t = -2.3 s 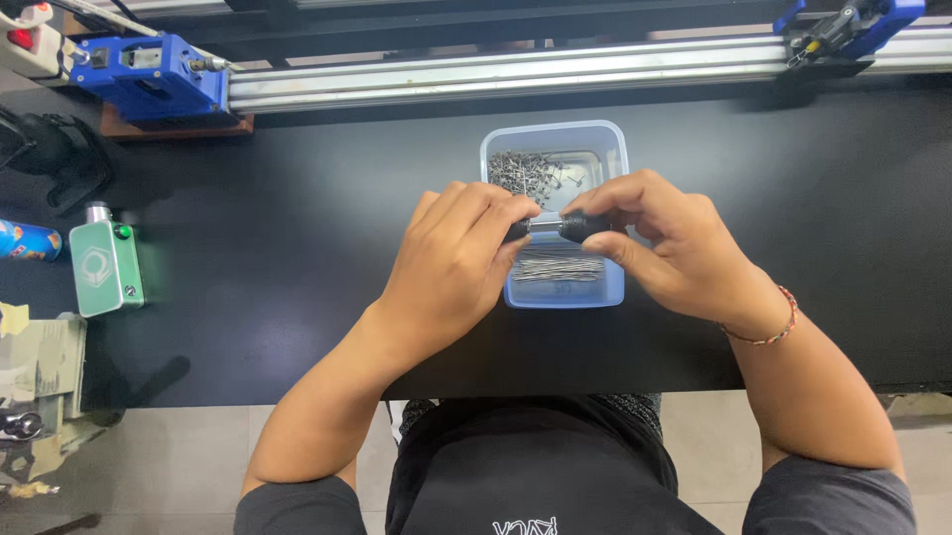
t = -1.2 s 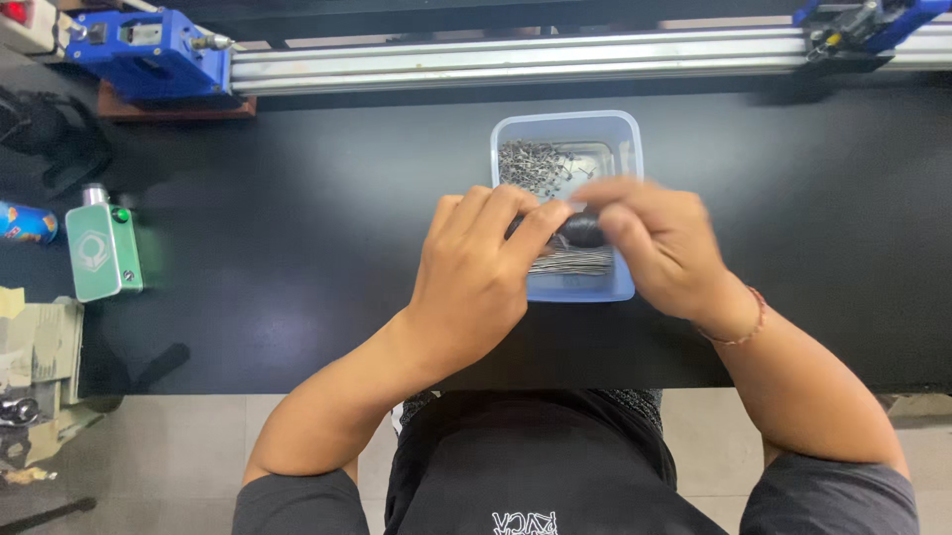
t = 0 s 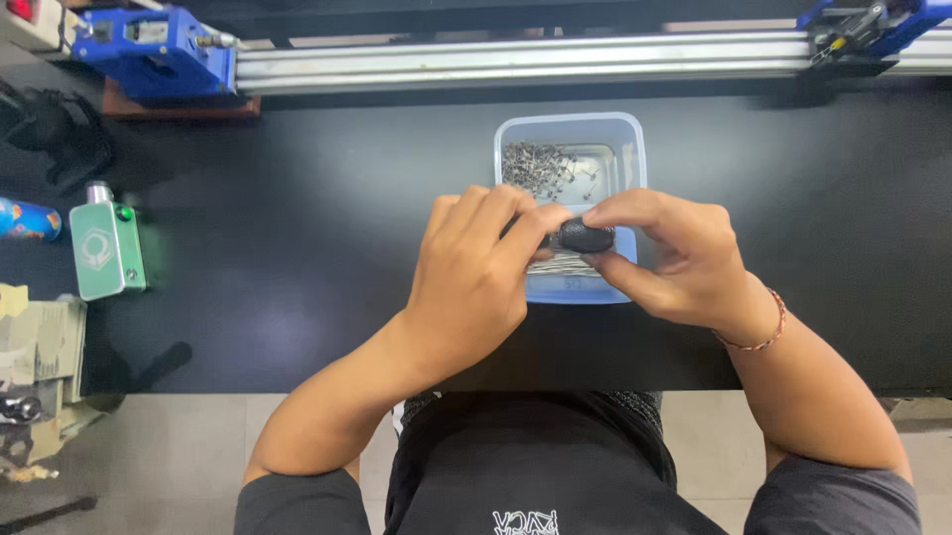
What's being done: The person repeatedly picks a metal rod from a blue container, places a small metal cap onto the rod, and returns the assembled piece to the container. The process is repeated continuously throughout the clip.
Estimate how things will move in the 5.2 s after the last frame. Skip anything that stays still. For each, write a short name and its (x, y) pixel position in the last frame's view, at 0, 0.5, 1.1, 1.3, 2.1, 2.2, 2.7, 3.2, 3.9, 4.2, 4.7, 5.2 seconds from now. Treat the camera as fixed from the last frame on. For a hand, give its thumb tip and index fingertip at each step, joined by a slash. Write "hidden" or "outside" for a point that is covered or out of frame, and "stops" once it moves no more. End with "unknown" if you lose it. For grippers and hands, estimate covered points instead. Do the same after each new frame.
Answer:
black coiling tool handle with metal rod: (519, 230) (519, 223) hidden hidden (512, 242) (511, 236) (513, 276) (539, 270) (534, 221) (523, 216) (557, 191) (543, 175)
black cylindrical winding cap: (586, 235) (588, 227) (650, 204) hidden hidden hidden hidden hidden (602, 219) (594, 213) (598, 184) (592, 188)
thin metal wire: hidden hidden hidden hidden hidden hidden (566, 279) (578, 260) (576, 236) (574, 225) (572, 206) hidden
left hand: (530, 227)/(564, 215) (533, 230)/(566, 210) (498, 222)/(513, 248) (491, 240)/(507, 266) (502, 253)/(537, 230) (490, 246)/(537, 222) (531, 295)/(548, 269) (551, 290)/(568, 270) (526, 220)/(545, 206) (520, 220)/(536, 199) (547, 197)/(572, 171) (556, 185)/(583, 160)
right hand: (587, 264)/(601, 215) (591, 242)/(590, 202) (636, 218)/(650, 209) (576, 239)/(586, 244) (582, 248)/(605, 267) (590, 245)/(605, 266) (613, 263)/(585, 273) (618, 217)/(589, 247) (604, 239)/(597, 197) (604, 237)/(603, 208) (632, 194)/(600, 220) (609, 152)/(596, 254)

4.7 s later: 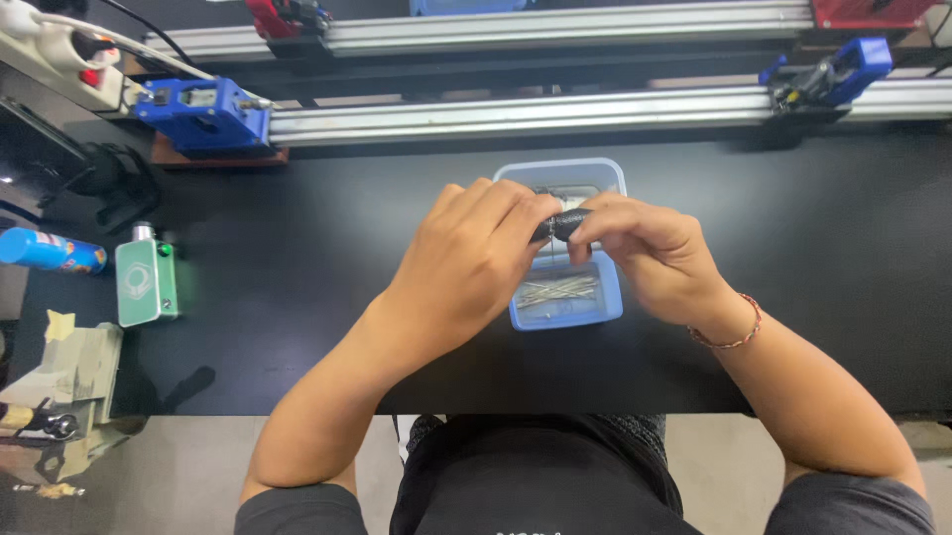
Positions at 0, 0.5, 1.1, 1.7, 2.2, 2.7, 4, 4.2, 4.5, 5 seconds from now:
black coiling tool handle with metal rod: (540, 230) (528, 218) (527, 233) (537, 240) (525, 240) (475, 207) (494, 247) (513, 290) (530, 280) (528, 251)
black cylindrical winding cap: (574, 224) (575, 228) (575, 238) (572, 238) (571, 243) (619, 231) hidden hidden hidden (614, 258)
thin metal wire: hidden hidden hidden hidden hidden hidden hidden (553, 285) (562, 268) (537, 205)
left hand: (533, 236)/(551, 214) (539, 225)/(561, 205) (537, 243)/(561, 217) (538, 244)/(558, 219) (532, 249)/(556, 227) (481, 227)/(500, 160) (510, 261)/(526, 217) (538, 303)/(550, 274) (549, 304)/(562, 280) (536, 261)/(548, 232)
right hand: (603, 232)/(577, 254) (587, 198)/(582, 286) (604, 208)/(581, 238) (576, 262)/(580, 214) (564, 258)/(569, 224) (593, 238)/(604, 230) (577, 278)/(583, 281) (573, 281)/(562, 286) (582, 261)/(569, 279) (604, 275)/(585, 258)

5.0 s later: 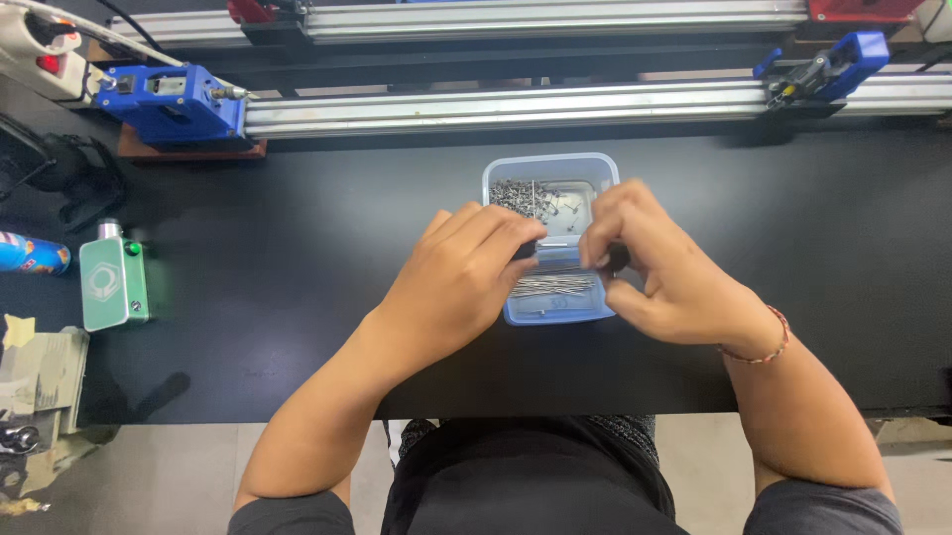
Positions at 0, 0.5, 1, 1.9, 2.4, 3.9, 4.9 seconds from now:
black coiling tool handle with metal rod: (524, 250) (525, 249) (519, 248) (510, 245) (509, 244) (485, 217) (525, 284)
black cylindrical winding cap: (614, 257) (573, 245) (570, 246) (571, 248) (571, 249) hidden hidden
thin metal wire: (534, 201) (540, 228) (546, 257) hidden hidden hidden hidden
left hand: (532, 260)/(545, 229) (532, 253)/(541, 223) (535, 262)/(546, 225) (496, 252)/(552, 227) (510, 253)/(553, 231) (481, 232)/(503, 165) (548, 311)/(561, 283)
right hand: (603, 275)/(584, 257) (584, 257)/(589, 233) (585, 266)/(555, 243) (593, 216)/(599, 303) (591, 218)/(590, 299) (563, 276)/(588, 289) (582, 255)/(566, 274)

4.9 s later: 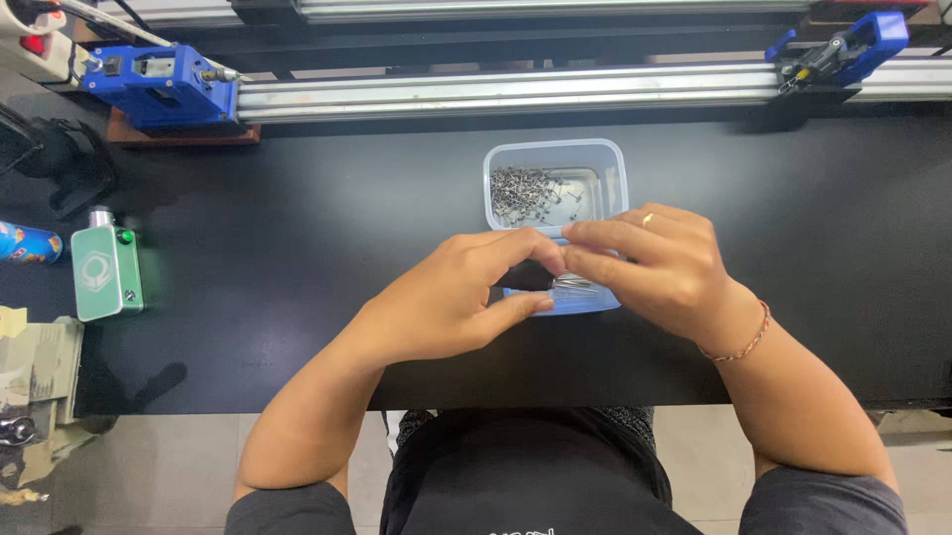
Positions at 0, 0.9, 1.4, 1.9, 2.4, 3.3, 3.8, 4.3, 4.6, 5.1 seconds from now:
black coiling tool handle with metal rod: (527, 276) (527, 237) (528, 238) (531, 243) (531, 245) (516, 239) (511, 254) (517, 242) (520, 241) (479, 194)
black cylindrical winding cap: hidden (568, 235) (578, 235) (576, 240) (576, 243) (579, 244) (588, 244) hidden hidden hidden
thin metal wire: (562, 262) (540, 237) (549, 233) (550, 247) (549, 246) (550, 249) (550, 251) (548, 242) (549, 238) hidden
left hand: (550, 305)/(563, 276) (529, 242)/(544, 216) (536, 245)/(546, 211) (536, 243)/(554, 214) (516, 238)/(550, 226) (507, 243)/(559, 225) (538, 269)/(540, 171) (533, 262)/(545, 190) (536, 256)/(546, 192) (483, 211)/(491, 144)
right hand: (585, 247)/(568, 266) (580, 256)/(575, 227) (582, 253)/(561, 217) (579, 258)/(579, 218) (574, 270)/(585, 226) (604, 207)/(600, 289) (566, 267)/(568, 237) (576, 243)/(545, 237) (568, 245)/(553, 241) (545, 281)/(565, 271)

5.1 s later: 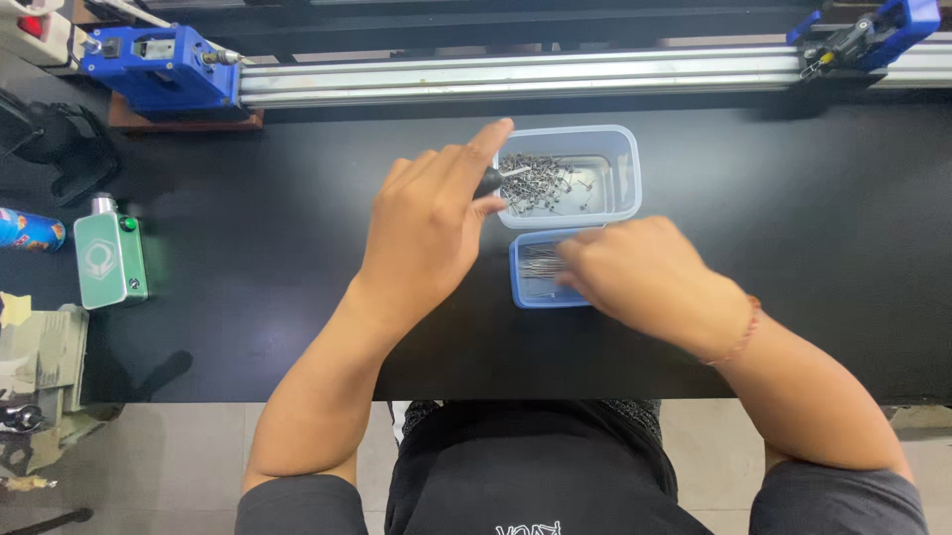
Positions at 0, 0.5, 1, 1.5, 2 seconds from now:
black coiling tool handle with metal rod: (488, 181) (514, 265) (535, 267) (530, 229) (539, 235)
black cylindrical winding cap: hidden hidden hidden (627, 241) (582, 231)
thin metal wire: hidden (565, 255) (574, 257) (564, 244) (553, 232)
left hand: (492, 199)/(502, 128) (528, 281)/(548, 250) (556, 289)/(564, 266) (537, 245)/(550, 215) (545, 245)/(555, 217)
right hand: (554, 272)/(575, 261) (596, 232)/(584, 243) (598, 215)/(588, 246) (637, 263)/(607, 249) (591, 259)/(588, 227)

